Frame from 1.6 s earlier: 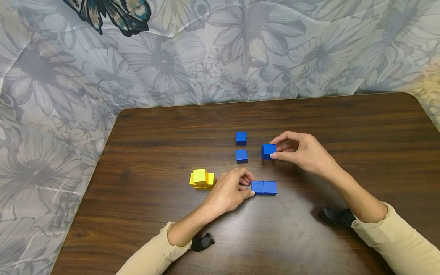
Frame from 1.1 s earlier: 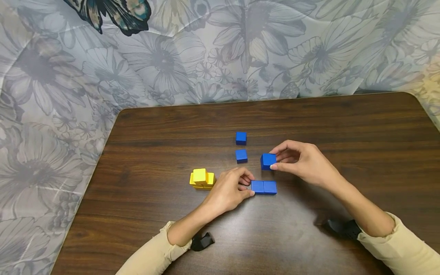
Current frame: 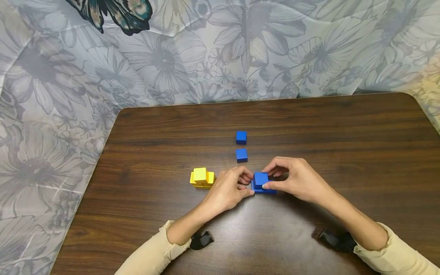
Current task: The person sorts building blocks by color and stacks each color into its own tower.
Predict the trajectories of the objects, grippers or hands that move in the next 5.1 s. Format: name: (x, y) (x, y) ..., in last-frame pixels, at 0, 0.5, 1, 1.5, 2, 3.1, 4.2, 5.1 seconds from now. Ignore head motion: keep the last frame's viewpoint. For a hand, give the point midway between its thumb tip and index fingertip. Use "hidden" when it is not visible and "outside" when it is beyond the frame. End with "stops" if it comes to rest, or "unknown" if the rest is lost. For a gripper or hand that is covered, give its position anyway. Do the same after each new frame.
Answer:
right hand: (270, 181) (268, 184) (267, 185) (266, 185) (266, 180) (259, 152) (249, 154) (252, 152)

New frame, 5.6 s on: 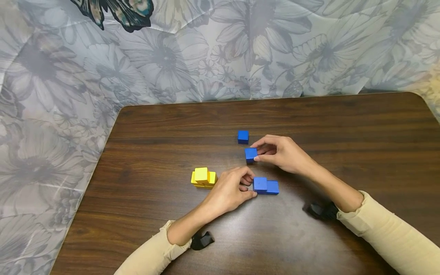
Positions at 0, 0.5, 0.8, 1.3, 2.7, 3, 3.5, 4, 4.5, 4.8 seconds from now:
blue cube block: (251, 155) (261, 157) (267, 161) (274, 168) (274, 184) stops
right hand: (260, 153) (270, 156) (276, 160) (284, 168) (282, 186) (282, 185) (281, 183) (274, 166) (265, 151) (263, 140)

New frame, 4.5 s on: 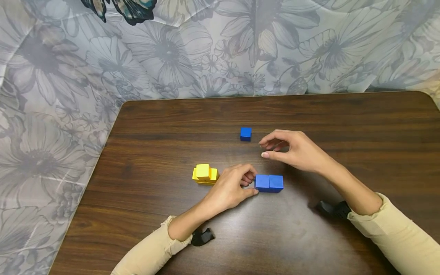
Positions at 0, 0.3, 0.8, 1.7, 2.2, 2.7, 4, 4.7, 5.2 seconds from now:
blue cube block: (245, 134) (245, 134) (245, 134) (246, 133) (250, 134) (260, 135) (272, 164) (270, 177) (270, 178)
right hand: (269, 149) (266, 138) (258, 131) (255, 134) (260, 133) (270, 135) (283, 165) (281, 179) (281, 181)

